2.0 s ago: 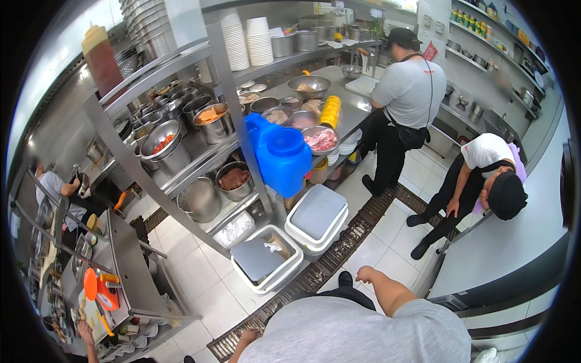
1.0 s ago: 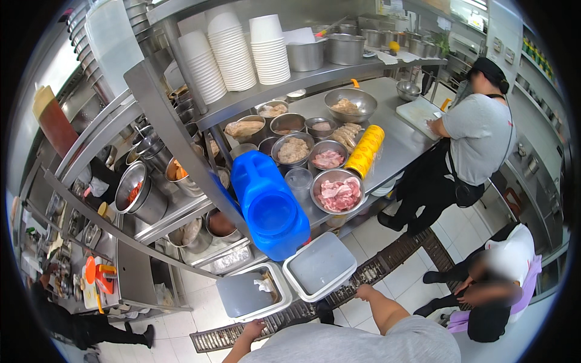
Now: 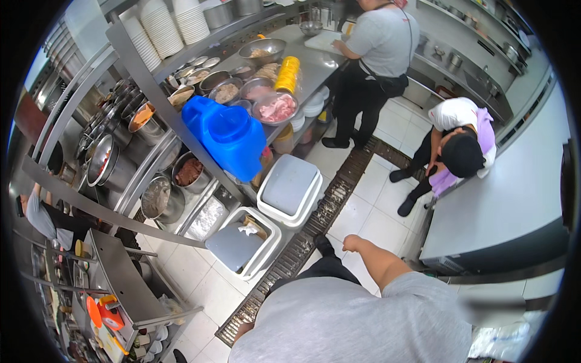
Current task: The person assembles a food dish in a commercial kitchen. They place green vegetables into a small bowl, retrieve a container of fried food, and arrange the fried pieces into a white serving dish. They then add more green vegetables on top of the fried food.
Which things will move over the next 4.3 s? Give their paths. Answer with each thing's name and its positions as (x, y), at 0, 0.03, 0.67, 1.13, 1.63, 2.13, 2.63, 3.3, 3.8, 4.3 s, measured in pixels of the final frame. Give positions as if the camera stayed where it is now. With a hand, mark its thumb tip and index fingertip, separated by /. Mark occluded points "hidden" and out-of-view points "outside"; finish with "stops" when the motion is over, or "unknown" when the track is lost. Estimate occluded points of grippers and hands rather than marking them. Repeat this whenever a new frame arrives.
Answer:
left hand: (254, 318)/(251, 317) (254, 321)/(251, 320) (281, 307)/(277, 306) (286, 316)/(280, 316) (276, 353)/(271, 351) outside (267, 361)/(264, 360) (261, 343)/(254, 344) outside (159, 356)/(149, 362)
right hand: (343, 253)/(345, 248) (345, 255)/(348, 251) (360, 264)/(362, 261) (402, 289)/(401, 286) (357, 292)/(361, 290) (333, 319)/(333, 313) (353, 316)/(353, 311) (337, 270)/(337, 267) (289, 282)/(287, 278) (308, 265)/(312, 262)

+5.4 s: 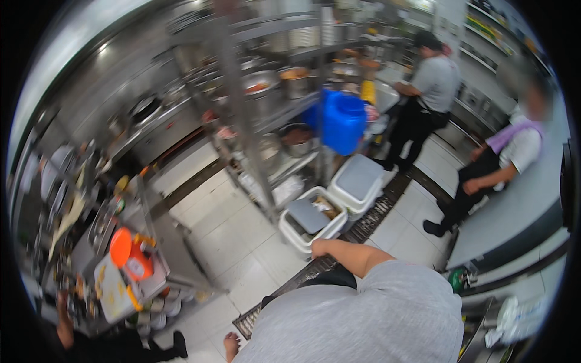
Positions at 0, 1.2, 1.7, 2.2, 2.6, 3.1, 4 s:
translucent tub of yellow crumbs: hidden (384, 68) (381, 70) (376, 69) (369, 67) (437, 266) outside
orange tub lid: hidden (383, 61) (382, 63) (386, 65) (392, 68) (416, 244) outside
left hand: (234, 332)/(233, 330) (319, 246)/(313, 251) (365, 237)/(364, 245) (393, 250)/(392, 259) (377, 236)/(374, 242) (415, 304)/(395, 289) outside
right hand: (313, 260)/(316, 254) (384, 112)/(381, 114) (382, 67)/(376, 67) (370, 67)/(368, 68) (393, 80)/(387, 78) (398, 224)/(390, 244) outside

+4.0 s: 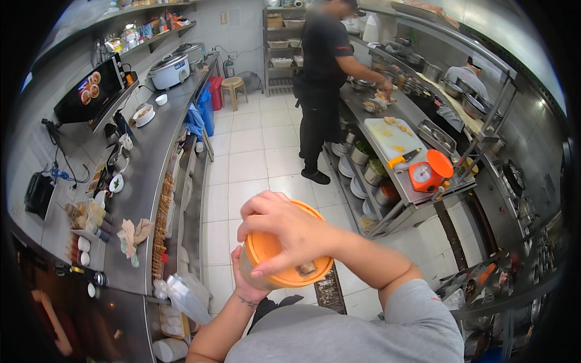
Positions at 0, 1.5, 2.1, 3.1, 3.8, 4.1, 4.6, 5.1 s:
translucent tub of yellow crumbs: (265, 265) (145, 155) (139, 153) stops
orange tub lid: (287, 249) (149, 130) stops
clear container of green leaves: hidden hidden hidden hidden (378, 41) (382, 37) (323, 33) (172, 136)
clear round lid: hidden hidden hidden hidden (383, 40) (386, 35) (335, 36) (180, 146)
left hand: (237, 244)/(269, 229) (146, 180)/(151, 181) (177, 186)/(176, 189) (258, 89)/(261, 88) (276, 128)/(276, 128) (247, 148)/(244, 149) (276, 101)/(277, 105) (163, 153)/(175, 150)
right hand: (260, 274)/(247, 239) (158, 154)/(155, 150) (194, 116)/(194, 111) (339, 125)/(342, 127) (380, 45)/(382, 42) (383, 41)/(384, 40) (331, 46)/(335, 44) (194, 141)/(188, 138)

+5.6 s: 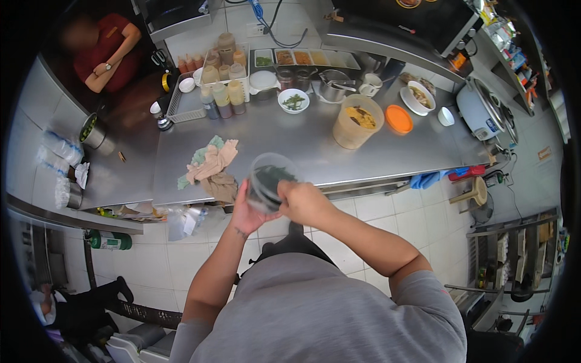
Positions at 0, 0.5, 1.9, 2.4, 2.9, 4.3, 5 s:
clear container of green leaves: (270, 186) (291, 158) (261, 124) stops
clear round lid: (274, 178) (291, 158) (299, 137) (305, 141) stops
left hand: (246, 181)/(270, 181) (273, 165)/(265, 147) (239, 141)/(231, 132) (231, 137)/(221, 120) (305, 125)/(312, 107) (274, 156)/(280, 152) (337, 114)/(338, 122)
right hand: (285, 204)/(287, 195) (287, 176)/(287, 169) (298, 142)/(304, 132) (334, 167)/(337, 163) (364, 220)/(370, 220) (306, 198)/(309, 195) (344, 191)/(346, 188)

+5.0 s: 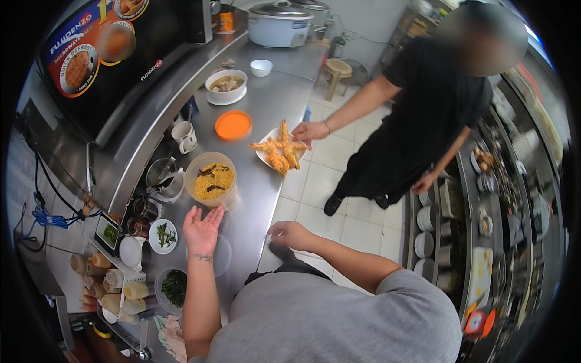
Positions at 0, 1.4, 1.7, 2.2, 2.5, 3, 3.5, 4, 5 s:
white serving dish: (281, 151) (254, 198) (225, 212) stops
fried shrimp: (264, 146) (236, 198) (208, 220) (207, 220) (195, 222) (203, 227) (216, 216) (221, 220) (222, 219)
fried shrimp: (284, 134) (284, 134) (284, 134) (284, 134) (284, 134) (284, 134) (284, 134) (284, 134) (225, 207)
fried shrimp: (278, 162) (278, 162) (278, 162) (278, 162) (278, 162) (278, 162) (224, 209) (235, 212) (236, 218)
fried shrimp: (292, 154) (292, 154) (292, 154) (246, 211) (244, 211) (240, 217) (245, 204) (240, 202) (231, 195)
left hand: (195, 208)/(203, 205) (227, 209)/(213, 202) (206, 239)/(190, 236) (206, 223)/(198, 224) (199, 228)/(191, 232) (205, 234)/(198, 237) (224, 220)/(213, 214) (229, 226)/(220, 224) (233, 223)/(210, 211)
right hand: (276, 239)/(272, 234) (283, 198)/(278, 193) (258, 203)/(258, 196) (252, 212)/(253, 203) (248, 205)/(251, 198) (251, 217)/(250, 206) (255, 205)/(255, 196) (245, 210)/(248, 202) (242, 205)/(241, 193)

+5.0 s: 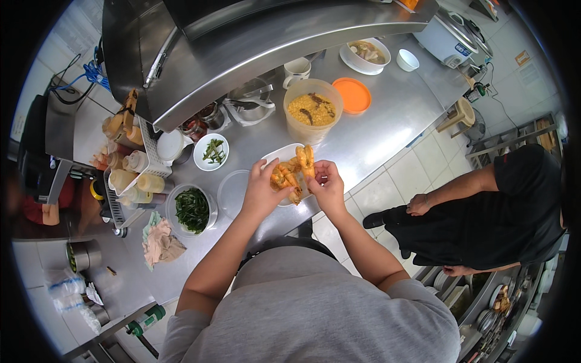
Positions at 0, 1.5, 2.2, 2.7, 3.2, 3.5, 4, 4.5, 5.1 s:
fried shrimp: (281, 177) (279, 186) (287, 192) (287, 189) (283, 184) stops
fried shrimp: (293, 184) (295, 171) stops
fried shrimp: (306, 162) (297, 170) (301, 156) (294, 154) stops
pink and green cleaning cloth: (161, 241) (161, 241) (161, 241) (161, 241) (161, 241) (161, 241) (165, 276) (156, 244) (165, 245)
left hand: (288, 187)/(276, 161) (267, 189)/(261, 169) (272, 197)/(271, 180) (270, 192)/(272, 177) (263, 198)/(257, 179) (180, 243)/(169, 239) (163, 272)/(164, 267) (139, 241)/(135, 235) (270, 169)/(271, 157)
right hand: (308, 177)/(316, 166) (302, 188)/(306, 177) (311, 159)/(316, 154) (303, 150)/(304, 144) (354, 161)/(352, 149) (333, 177)/(326, 158) (177, 286)/(160, 268) (139, 322)/(122, 313) (305, 172)/(302, 154)

